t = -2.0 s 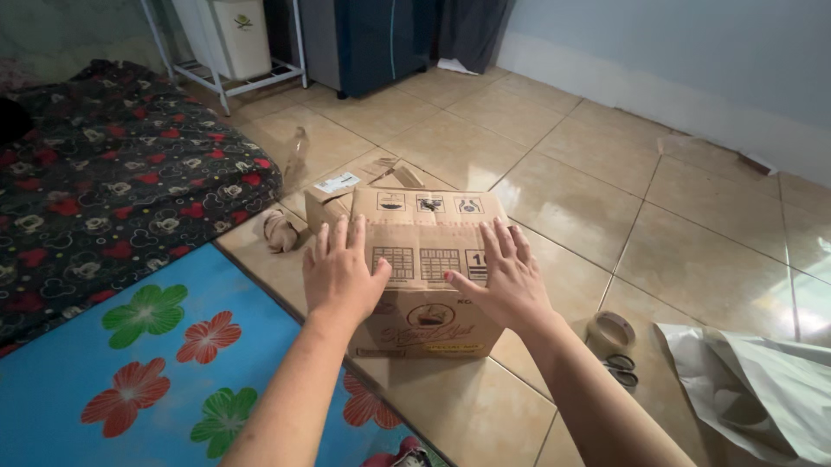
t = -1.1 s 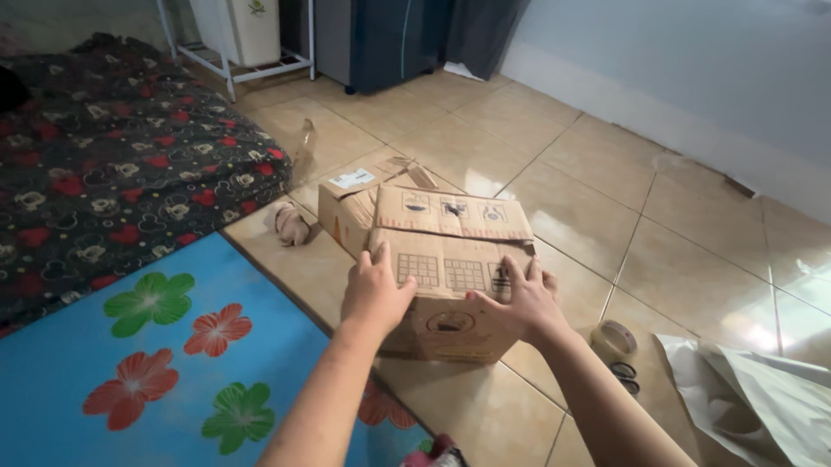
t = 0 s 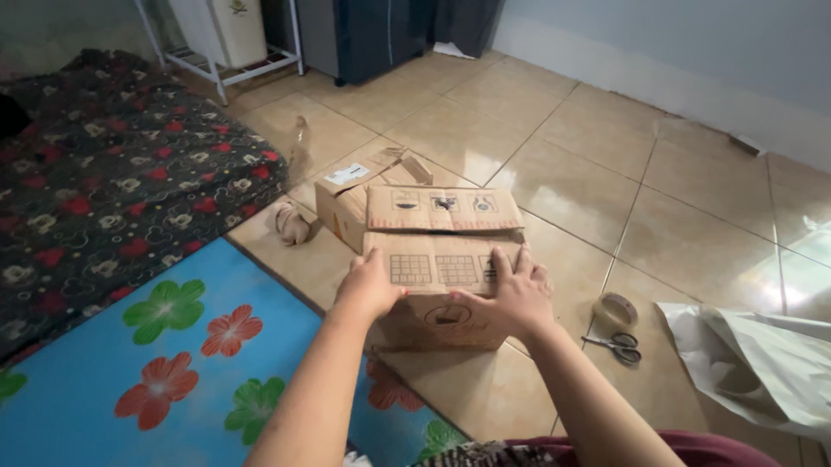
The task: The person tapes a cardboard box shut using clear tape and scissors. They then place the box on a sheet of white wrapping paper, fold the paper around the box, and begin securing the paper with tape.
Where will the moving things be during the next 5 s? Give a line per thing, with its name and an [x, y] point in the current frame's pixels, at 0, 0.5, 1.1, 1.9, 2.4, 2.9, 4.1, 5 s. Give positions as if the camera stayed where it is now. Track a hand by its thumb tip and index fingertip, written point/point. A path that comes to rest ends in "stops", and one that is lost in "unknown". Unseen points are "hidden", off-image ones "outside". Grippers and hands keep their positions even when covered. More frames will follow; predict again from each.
roll of clear tape: [615, 313] [615, 313] [629, 316] [644, 319] [645, 319] [633, 269] [456, 216] [468, 212]
left hand: [406, 292]/[375, 251] [433, 274]/[394, 236] [648, 298]/[658, 254] [635, 342]/[646, 320] [645, 327]/[644, 308] [655, 274]/[649, 249] [464, 231]/[456, 208] [474, 239]/[477, 214]
right hand: [454, 299]/[500, 247] [480, 294]/[522, 241] [643, 304]/[670, 268] [664, 344]/[658, 327] [665, 330]/[667, 324] [658, 293]/[662, 292] [473, 238]/[484, 198] [491, 233]/[496, 188]

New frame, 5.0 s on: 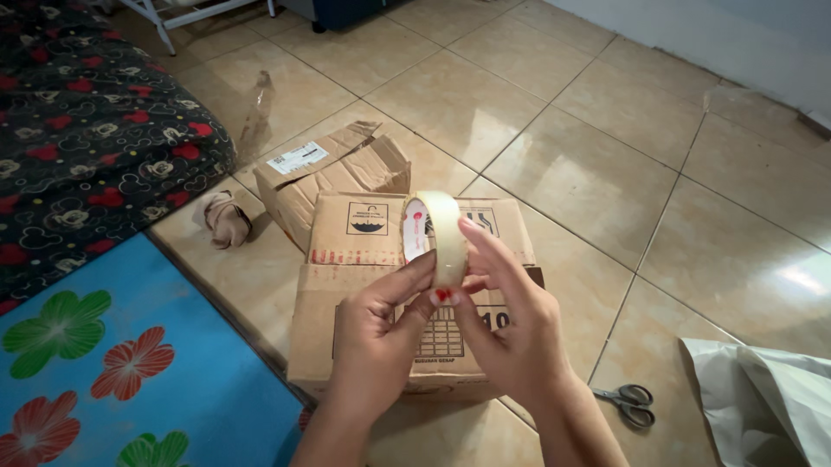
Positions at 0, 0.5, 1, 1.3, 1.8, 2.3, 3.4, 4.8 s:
roll of clear tape: [435, 240] [432, 240] [457, 292] [460, 290] [453, 290] [471, 276] [464, 313] [437, 291]
left hand: [434, 296]/[442, 254] [436, 294]/[437, 255] [463, 318]/[472, 273] [452, 305]/[467, 271] [405, 268]/[419, 241] [416, 279]/[430, 247] [411, 269]/[454, 274] [409, 267]/[417, 251]
right hand: [459, 292]/[469, 227] [461, 295]/[471, 265] [489, 269]/[476, 245] [505, 259]/[482, 247] [503, 278]/[485, 234] [527, 277]/[510, 231] [541, 294]/[487, 276] [485, 295]/[471, 303]

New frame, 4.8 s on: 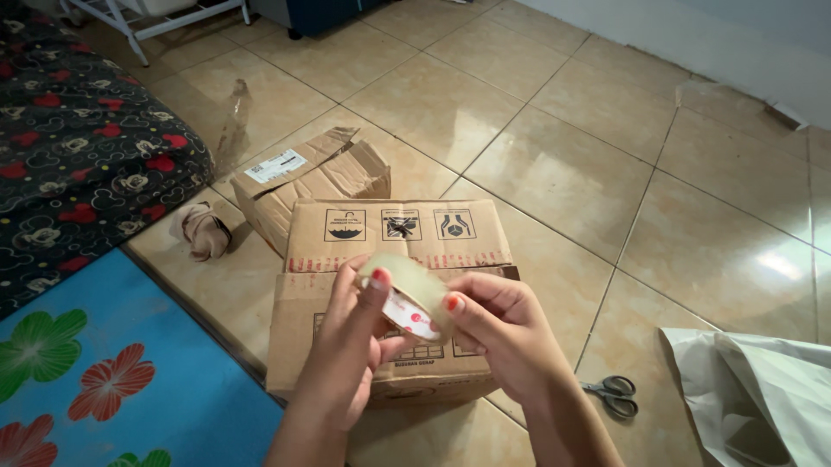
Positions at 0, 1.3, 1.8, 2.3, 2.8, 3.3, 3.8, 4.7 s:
left hand: [373, 274]/[386, 256] [430, 318]/[421, 306] [433, 323]/[415, 332] [426, 319]/[413, 329] [419, 314]/[416, 325] [412, 305]/[412, 321] [414, 308]/[410, 323] [428, 319]/[419, 330]
right hand: [453, 297]/[440, 305] [455, 316]/[435, 271] [464, 325]/[448, 305] [455, 315]/[444, 300] [453, 311]/[443, 301] [447, 317]/[438, 297] [448, 315]/[440, 299] [453, 314]/[444, 308]

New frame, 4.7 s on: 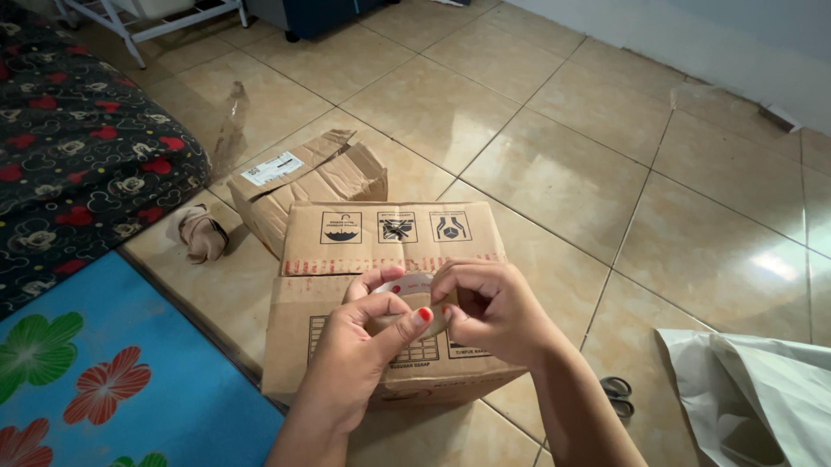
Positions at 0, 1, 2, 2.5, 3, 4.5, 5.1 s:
roll of clear tape: [409, 305] [410, 305] [413, 302] [409, 300] [406, 298] [395, 272] [395, 271]
left hand: [426, 319]/[417, 331] [425, 320]/[417, 331] [419, 313]/[411, 326] [411, 312]/[403, 324] [403, 310]/[401, 320] [425, 300]/[413, 305] [440, 307]/[416, 304]
right hand: [451, 314]/[442, 308] [459, 305]/[442, 301] [464, 316]/[437, 299] [456, 324]/[435, 301] [447, 322]/[429, 299] [443, 290]/[445, 273] [452, 285]/[457, 279]

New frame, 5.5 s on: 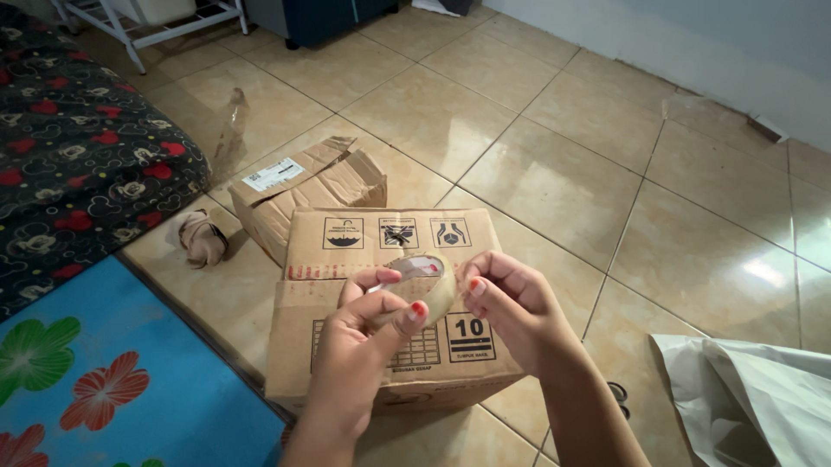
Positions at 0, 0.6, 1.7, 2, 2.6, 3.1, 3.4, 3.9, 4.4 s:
roll of clear tape: [413, 291] [398, 287] [459, 290] [496, 254] [494, 253] [477, 245] [472, 241] [465, 247] [469, 250]
left hand: [420, 310]/[416, 324] [425, 309]/[413, 320] [428, 289]/[418, 246] [476, 255]/[479, 237] [483, 242]/[478, 243] [480, 272]/[460, 230] [457, 232]/[454, 213] [455, 244]/[454, 232] [444, 242]/[456, 223]
right hand: [472, 284]/[471, 289] [450, 300]/[449, 264] [559, 273]/[556, 266] [576, 262]/[564, 261] [559, 269]/[550, 264] [526, 292]/[537, 259] [519, 294]/[533, 259] [519, 292]/[535, 254] [543, 272]/[533, 269]

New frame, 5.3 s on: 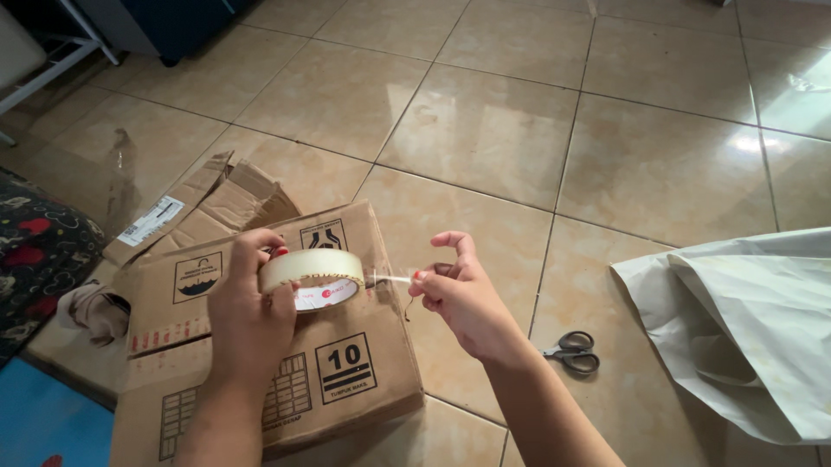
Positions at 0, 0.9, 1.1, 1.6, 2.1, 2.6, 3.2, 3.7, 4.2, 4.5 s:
large printed cardboard box: [266, 333] [266, 333] [266, 333] [266, 333] [266, 333] [275, 337] [287, 335] stops
roll of clear tape: [312, 280] [319, 284] [320, 284] [311, 289] [307, 282] [241, 296] [235, 298] [229, 304] [227, 309] [218, 315]
left hand: [282, 276]/[279, 240] [293, 282]/[304, 240] [294, 283]/[306, 239] [291, 284]/[296, 243] [300, 281]/[292, 258] [253, 285]/[236, 275] [230, 272]/[225, 282] [219, 284]/[220, 297] [220, 292]/[223, 298] [228, 302]/[215, 295]
right hand: [420, 275]/[433, 244] [428, 282]/[447, 248] [422, 287]/[443, 253] [397, 303]/[418, 257] [371, 315]/[363, 261] [381, 307]/[369, 258] [389, 296]/[371, 251] [386, 286]/[361, 253] [372, 266]/[358, 256] [368, 257]/[358, 257]

